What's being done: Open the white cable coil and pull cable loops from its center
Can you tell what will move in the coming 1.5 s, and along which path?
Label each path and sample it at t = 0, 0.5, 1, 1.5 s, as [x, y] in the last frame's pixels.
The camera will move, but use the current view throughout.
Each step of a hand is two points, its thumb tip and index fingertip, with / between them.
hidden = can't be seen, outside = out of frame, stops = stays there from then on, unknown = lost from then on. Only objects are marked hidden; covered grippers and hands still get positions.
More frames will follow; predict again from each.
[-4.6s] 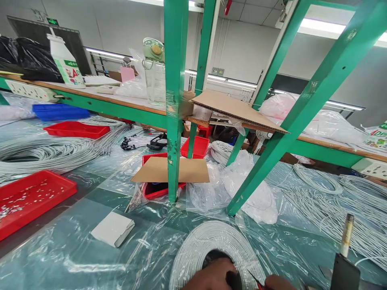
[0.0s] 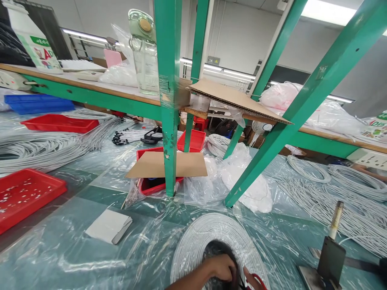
left hand: [228, 281]/[235, 286] [229, 285]/[237, 285] [234, 283]/[233, 284] outside/[230, 289]

